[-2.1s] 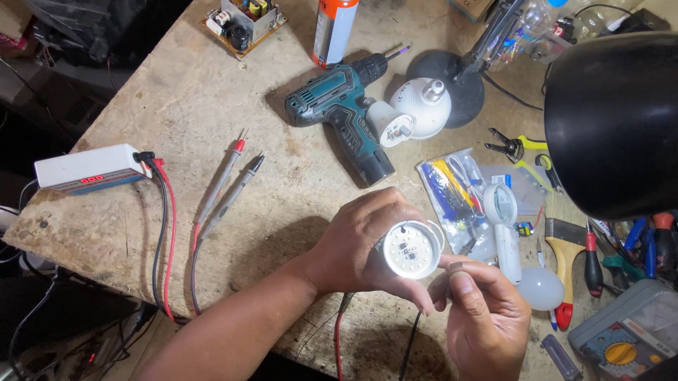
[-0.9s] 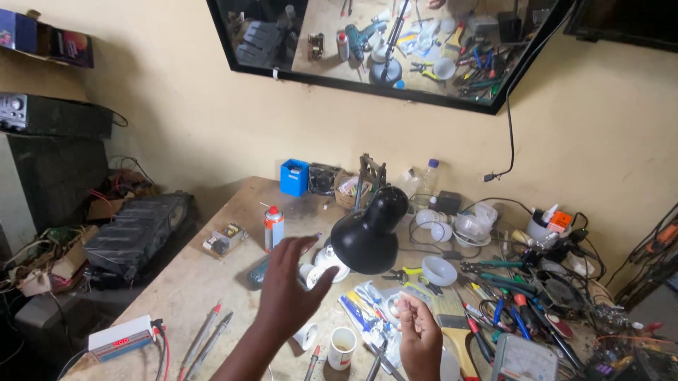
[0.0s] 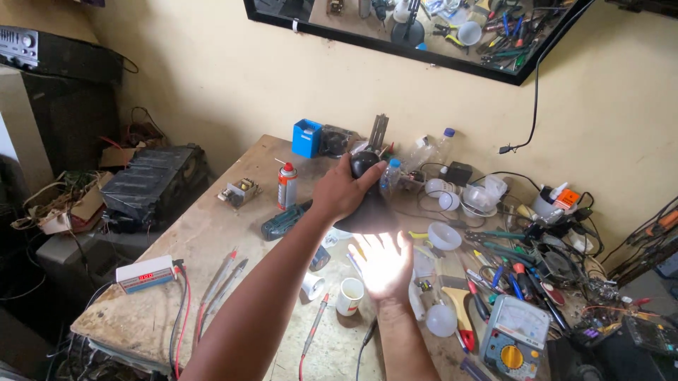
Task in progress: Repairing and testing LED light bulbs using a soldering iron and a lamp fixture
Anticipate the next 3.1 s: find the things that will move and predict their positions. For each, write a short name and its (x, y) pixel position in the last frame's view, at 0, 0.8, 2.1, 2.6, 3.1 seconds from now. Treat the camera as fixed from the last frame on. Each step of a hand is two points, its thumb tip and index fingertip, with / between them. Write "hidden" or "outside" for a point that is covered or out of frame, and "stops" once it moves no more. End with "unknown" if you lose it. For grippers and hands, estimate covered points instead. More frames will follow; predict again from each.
black desk lamp: (368, 198) (385, 206) (385, 212) stops
left hand: (386, 163)/(357, 169) (400, 171)/(369, 177) (312, 281)/(325, 262) outside (392, 343)/(393, 328)
right hand: (403, 230)/(378, 218) (387, 235)/(383, 218) (457, 342)/(463, 328) unknown

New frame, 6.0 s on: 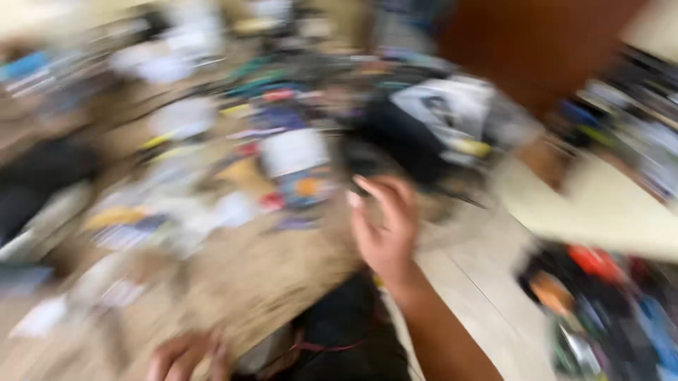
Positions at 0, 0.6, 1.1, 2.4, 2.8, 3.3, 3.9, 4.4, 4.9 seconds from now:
white LED bulb body with exposed board: (40, 317) (40, 317) (40, 317) (40, 317) (40, 317) (40, 317) (71, 307) (147, 303) (146, 245)
black desk lamp: (37, 185) (37, 185) (37, 185) (63, 158) (63, 154) (78, 146) (78, 146) (78, 146) (80, 139)
off-white LED bulb with long body: hidden hidden hidden hidden (115, 201) (230, 251) (227, 244) stops
left hand: (223, 337)/(213, 339) outside outside (6, 133)/outside outside outside/(2, 240) (92, 316)/(71, 291) (156, 309)/(156, 278) (5, 101)/outside
right hand: (357, 198)/(359, 180) (124, 193)/(90, 210) (78, 212)/(97, 165) (50, 217)/(78, 170) (81, 222)/(123, 170) (240, 278)/(246, 227) (216, 283)/(216, 240) (183, 313)/(172, 274) (174, 261)/(187, 216)

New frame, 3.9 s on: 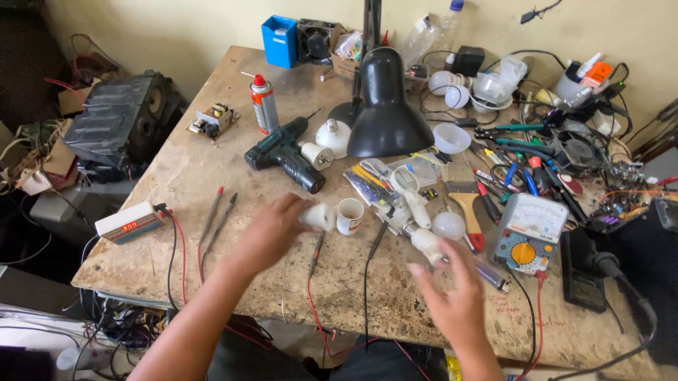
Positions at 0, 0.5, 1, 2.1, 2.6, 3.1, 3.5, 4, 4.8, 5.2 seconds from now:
white LED bulb body with exposed board: (318, 217) (385, 259) (411, 217) hidden hidden hidden hidden hidden hidden hidden
black desk lamp: (388, 111) (388, 111) (392, 107) (406, 103) (413, 106) (415, 109) (419, 112) (421, 117) stops
left hand: (315, 229)/(313, 204) (371, 261)/(385, 240) (419, 73)/(381, 45) (432, 62)/(383, 61) (433, 69)/(385, 65) (433, 70)/(387, 63) (435, 75)/(388, 62) (434, 77)/(389, 63) (428, 79)/(387, 64) (428, 78)/(386, 65)
right hand: (413, 272)/(431, 239) (385, 278)/(388, 242) (406, 237)/(426, 206) (411, 138)/(429, 125) (421, 144)/(405, 134) (415, 143)/(418, 143) (402, 151)/(419, 130) (409, 146)/(418, 139) (427, 146)/(417, 139) (428, 146)/(420, 140)

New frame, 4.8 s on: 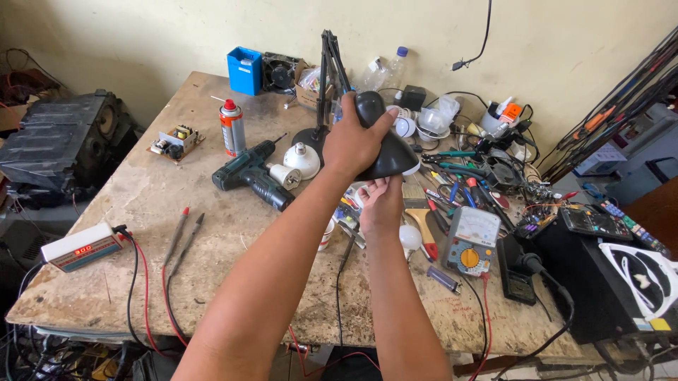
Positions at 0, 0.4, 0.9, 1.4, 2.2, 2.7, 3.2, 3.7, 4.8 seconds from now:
black desk lamp: (383, 142) (384, 141) (385, 141) (383, 142) (384, 139) (384, 141) (381, 126) (377, 121) (352, 137)
left hand: (394, 109)/(357, 96) (394, 109)/(356, 96) (395, 109)/(357, 97) (395, 110)/(356, 97) (396, 109)/(359, 95) (398, 109)/(359, 96) (398, 95)/(360, 84) (400, 93)/(358, 88) (370, 113)/(347, 88)
right hand: (391, 166)/(382, 160) (392, 165)/(384, 160) (395, 164)/(383, 159) (398, 159)/(380, 161) (394, 162)/(376, 160) (406, 157)/(379, 155) (422, 181)/(421, 171) (407, 136)/(408, 120) (394, 174)/(394, 155)

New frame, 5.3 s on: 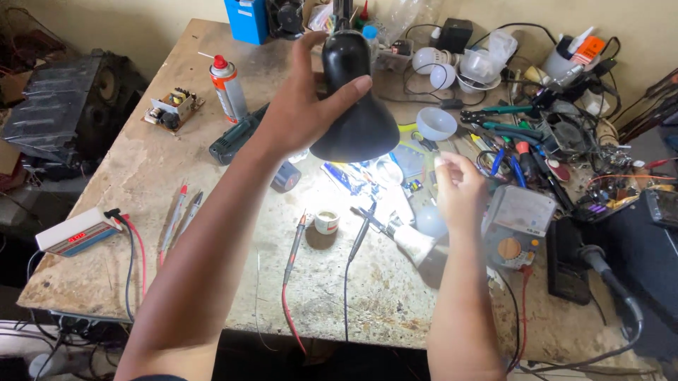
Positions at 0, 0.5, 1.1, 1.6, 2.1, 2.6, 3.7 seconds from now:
small frosted bulb diffuser dome: (430, 220) (429, 217) (426, 217) (395, 189) (318, 175) (289, 164) (299, 163)
left hand: (364, 83)/(327, 40) (279, 145)/(282, 147) (280, 151)/(284, 156) (352, 220)/(345, 178) (330, 197)/(312, 152) (310, 175)/(285, 138) (301, 180)/(297, 147)
right hand: (441, 163)/(441, 157) (431, 219)/(432, 199) (418, 233)/(420, 202) (397, 204)/(413, 162) (461, 104)/(465, 103) (443, 108)/(455, 108) (456, 110)/(453, 118)

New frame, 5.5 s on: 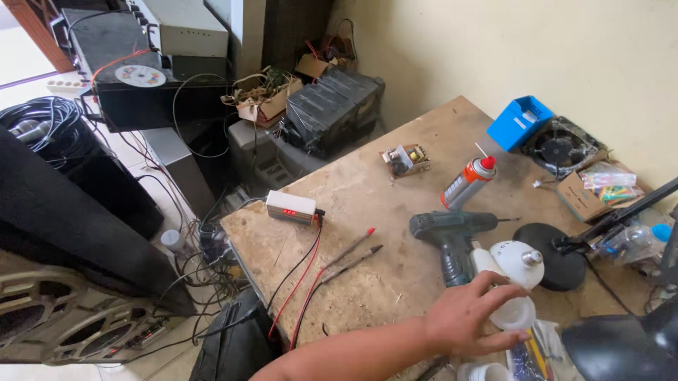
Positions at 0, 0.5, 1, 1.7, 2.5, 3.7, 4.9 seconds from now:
left hand: (523, 339)/(525, 290) (470, 338)/(522, 288) (499, 342)/(526, 291) (512, 335)/(536, 288) (539, 338)/(536, 285) (521, 317)/(534, 285) (522, 317)/(536, 284)

